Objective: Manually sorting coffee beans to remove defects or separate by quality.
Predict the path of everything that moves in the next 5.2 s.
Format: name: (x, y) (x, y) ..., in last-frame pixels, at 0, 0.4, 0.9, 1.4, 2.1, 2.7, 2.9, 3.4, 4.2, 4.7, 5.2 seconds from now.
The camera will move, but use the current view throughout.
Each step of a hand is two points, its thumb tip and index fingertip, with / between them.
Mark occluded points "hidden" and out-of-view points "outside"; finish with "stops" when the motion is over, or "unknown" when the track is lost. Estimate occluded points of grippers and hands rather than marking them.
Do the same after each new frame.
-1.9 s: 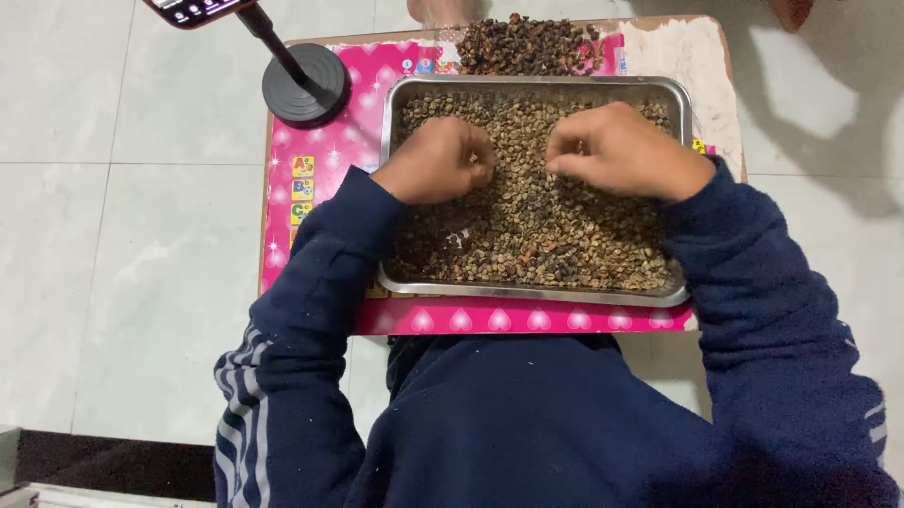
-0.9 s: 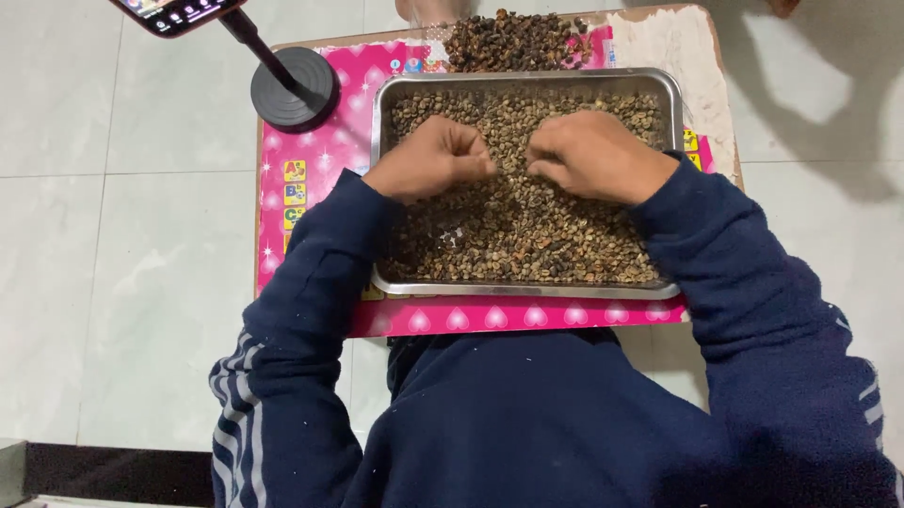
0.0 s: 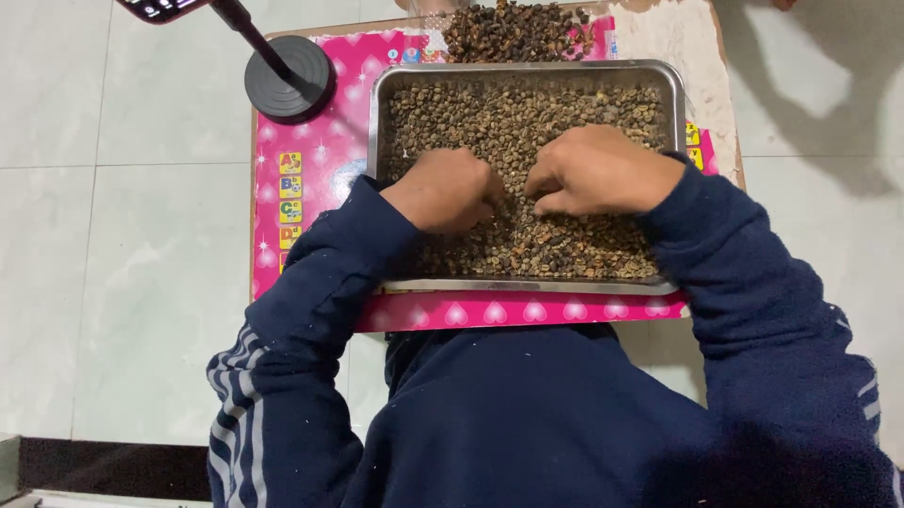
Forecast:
left hand: (494, 213)/(481, 201) (480, 193)/(489, 189) (478, 191)/(489, 182) (463, 179)/(471, 170) (439, 115)/(456, 116) (455, 137)/(461, 131) (477, 156)/(481, 152) (456, 125)/(468, 120) (457, 136)/(450, 132) (465, 40)/(431, 77) (443, 137)/(458, 138)
right hand: (537, 204)/(532, 191) (534, 177)/(534, 177) (572, 107)/(560, 108) (562, 138)/(560, 128) (578, 73)/(570, 94) (565, 105)/(562, 98) (565, 113)/(552, 102) (559, 122)/(559, 122) (562, 98)/(549, 103) (541, 128)/(534, 150) (548, 162)/(544, 163)

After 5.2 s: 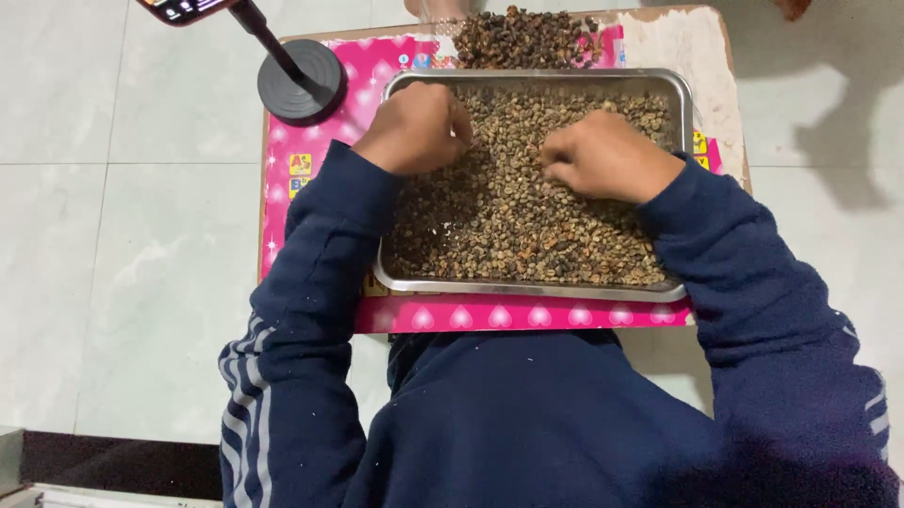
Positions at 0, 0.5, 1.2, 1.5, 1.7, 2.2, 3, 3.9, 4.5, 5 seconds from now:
left hand: (449, 142)/(463, 143) (455, 148)/(457, 155) (477, 153)/(492, 151) (476, 157)/(483, 159) (490, 134)/(494, 142) (502, 159)/(508, 154) (473, 169)/(476, 170) (499, 195)/(502, 191) (502, 203)/(496, 202) (496, 196)/(511, 199)
right hand: (552, 168)/(548, 169) (551, 143)/(543, 139) (548, 157)/(545, 155) (568, 109)/(575, 121) (552, 151)/(550, 148) (551, 164)/(552, 164) (541, 182)/(533, 178) (546, 221)/(550, 208) (552, 129)/(570, 139) (560, 176)/(545, 162)

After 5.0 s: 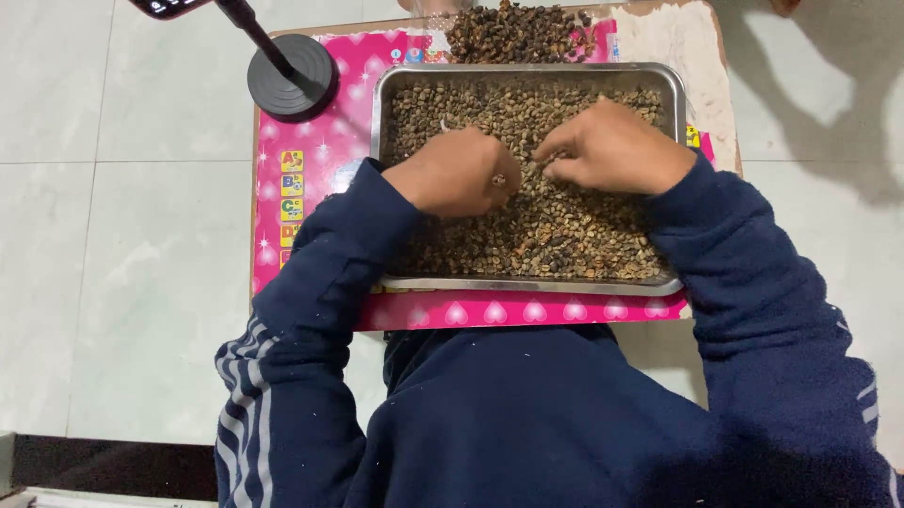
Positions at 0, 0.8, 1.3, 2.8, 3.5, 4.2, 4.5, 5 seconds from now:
left hand: (491, 191)/(507, 194) (428, 131)/(425, 126) (443, 161)/(432, 167) (443, 150)/(446, 160) (439, 150)/(448, 150) (409, 146)/(412, 149) (390, 192)/(382, 180) (462, 133)/(472, 138)
right hand: (555, 170)/(540, 156) (564, 104)/(565, 107) (543, 172)/(546, 177) (535, 146)/(515, 135) (537, 145)/(538, 147) (579, 98)/(566, 93) (536, 139)/(540, 150) (551, 136)/(541, 129)

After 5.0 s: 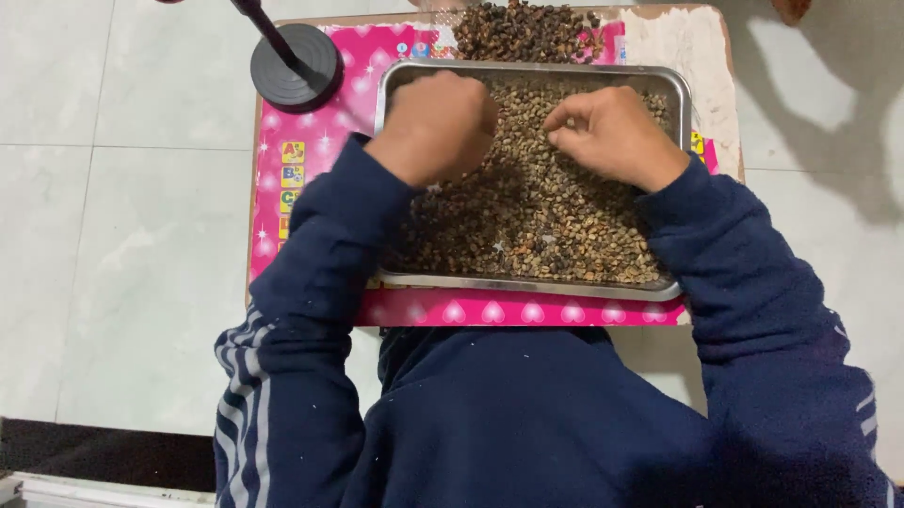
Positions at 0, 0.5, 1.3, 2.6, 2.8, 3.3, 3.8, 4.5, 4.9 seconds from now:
left hand: (473, 133)/(482, 137) (480, 153)/(484, 158) (498, 118)/(489, 130) (501, 151)/(495, 150) (490, 142)/(479, 156) outside/(492, 7) (435, 206)/(434, 206) (456, 172)/(467, 154) (486, 218)/(493, 208)
right hand: (561, 139)/(551, 132) (554, 151)/(537, 144) (531, 205)/(520, 191) (560, 129)/(551, 122) (551, 131)/(539, 131) outside (556, 218)/(559, 211) (571, 168)/(555, 146) (559, 174)/(543, 163)

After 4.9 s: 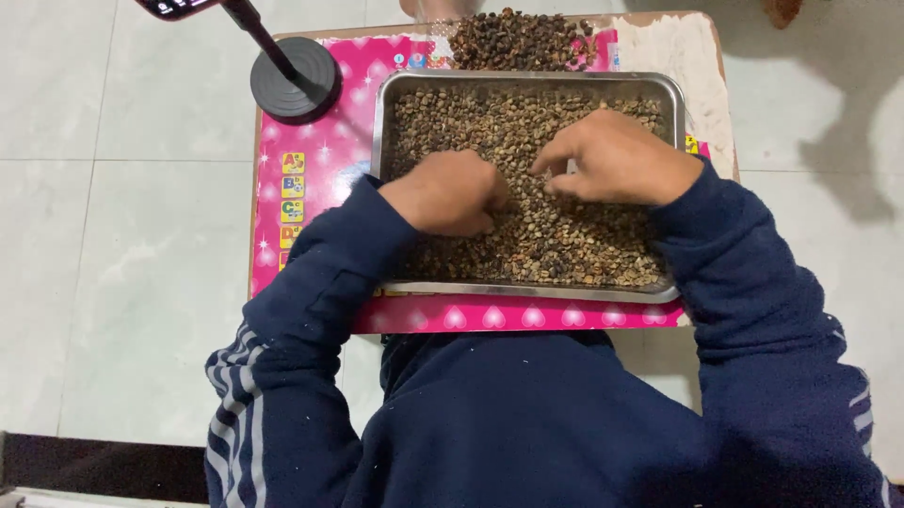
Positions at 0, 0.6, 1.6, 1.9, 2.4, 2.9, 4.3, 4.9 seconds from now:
left hand: (483, 222)/(490, 212) (494, 139)/(501, 137) (474, 145)/(478, 152) (478, 115)/(464, 135) (469, 131)/(469, 136) (464, 133)/(465, 136) (462, 148)/(463, 149) (455, 147)/(462, 145)
right hand: (555, 177)/(539, 166) (558, 144)/(547, 131) (560, 140)/(554, 129) (562, 137)/(554, 129) (558, 132)/(551, 128) (558, 137)/(553, 130) (554, 136)/(547, 128) (550, 139)/(543, 130)

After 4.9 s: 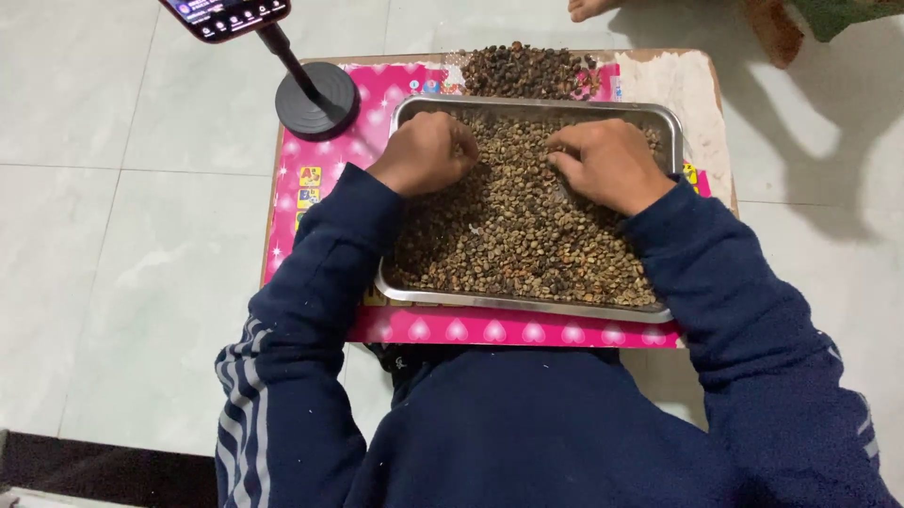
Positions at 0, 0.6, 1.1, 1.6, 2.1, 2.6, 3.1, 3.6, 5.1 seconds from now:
left hand: (467, 161)/(474, 159) (475, 200)/(481, 201) (496, 208)/(500, 202) (515, 224)/(514, 214) (509, 182)/(502, 192) (512, 170)/(492, 191) (497, 166)/(486, 174) (484, 161)/(479, 168) (481, 214)/(482, 209)
right hand: (559, 156)/(553, 147) (548, 184)/(542, 178) (552, 213)/(544, 209) (559, 218)/(551, 214) (543, 218)/(545, 214) (537, 210)/(539, 208) (543, 210)/(535, 202) (543, 208)/(540, 206) (543, 205)/(531, 193)

